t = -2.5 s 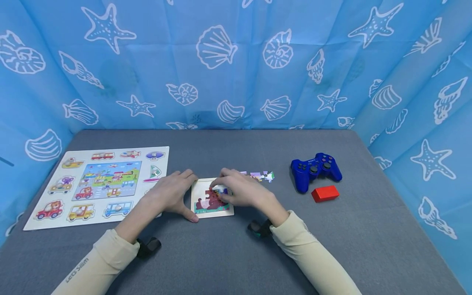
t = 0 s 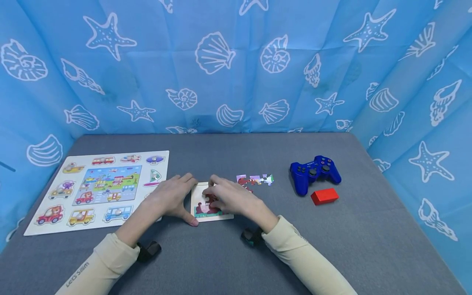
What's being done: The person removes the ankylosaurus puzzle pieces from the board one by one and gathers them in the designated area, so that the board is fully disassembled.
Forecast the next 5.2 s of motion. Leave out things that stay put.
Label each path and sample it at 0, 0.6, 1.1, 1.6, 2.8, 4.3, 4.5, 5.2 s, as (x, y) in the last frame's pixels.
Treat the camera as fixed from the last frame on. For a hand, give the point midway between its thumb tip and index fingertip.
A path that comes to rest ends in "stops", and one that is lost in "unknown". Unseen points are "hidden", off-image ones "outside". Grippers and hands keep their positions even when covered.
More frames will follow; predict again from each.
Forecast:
dark red puzzle piece with dinosaur body: (211, 200) (212, 201) (212, 201) (217, 196) (250, 191) (256, 194) stops
right hand: (211, 202) (212, 203) (211, 203) (215, 197) (252, 191) (259, 194) stops

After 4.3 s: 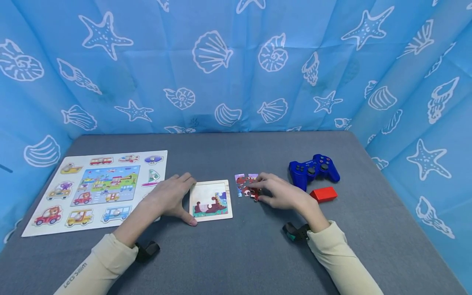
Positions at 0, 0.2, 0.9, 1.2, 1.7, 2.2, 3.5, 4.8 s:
right hand: (257, 193) (259, 194) (258, 191) (258, 190) (258, 191) (260, 192) (253, 186) (222, 202)

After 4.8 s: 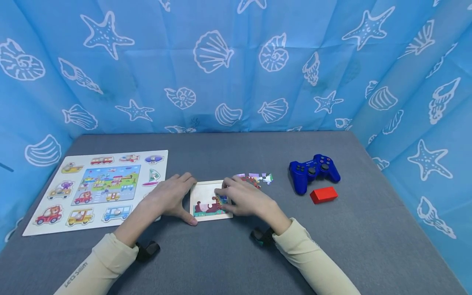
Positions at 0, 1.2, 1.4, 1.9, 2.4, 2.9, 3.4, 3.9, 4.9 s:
blue and brown edge puzzle piece: (222, 197) (221, 198) (221, 198) (221, 198) (227, 193) (242, 192) (257, 190) (268, 188) (268, 189)
right hand: (222, 202) (224, 200) (223, 200) (223, 199) (230, 194) (245, 191) (262, 188) (272, 188) (270, 191)

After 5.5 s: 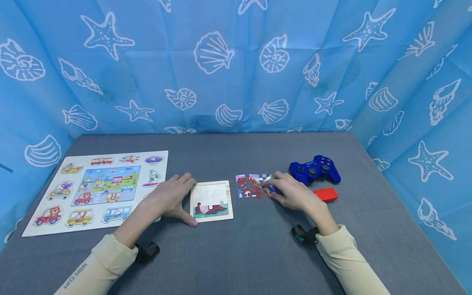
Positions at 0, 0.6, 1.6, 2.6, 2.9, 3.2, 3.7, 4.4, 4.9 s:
right hand: (271, 192) (266, 190) (222, 194) (203, 212) (204, 213) (203, 212) (203, 212) (202, 212) (209, 206)

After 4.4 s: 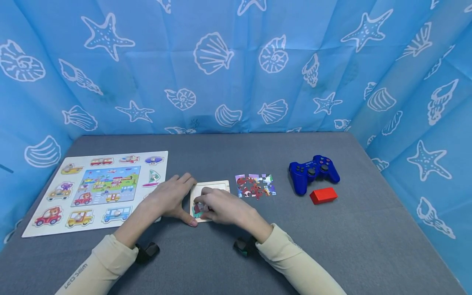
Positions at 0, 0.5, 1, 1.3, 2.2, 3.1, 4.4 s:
green and maroon corner puzzle piece: (199, 211) (205, 207) (219, 201) (230, 202) (245, 204) (245, 206) hidden
right hand: (202, 211) (209, 206) (224, 202) (234, 201) (250, 205) (248, 208) (210, 213)

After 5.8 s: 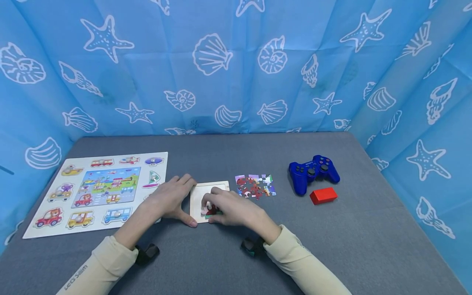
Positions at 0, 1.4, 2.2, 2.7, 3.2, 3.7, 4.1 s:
maroon puzzle piece with green edge: (210, 211) (213, 209) (241, 201) (257, 203) stops
right hand: (211, 216) (214, 213) (242, 204) (256, 206) (259, 208) (260, 208) (254, 202)

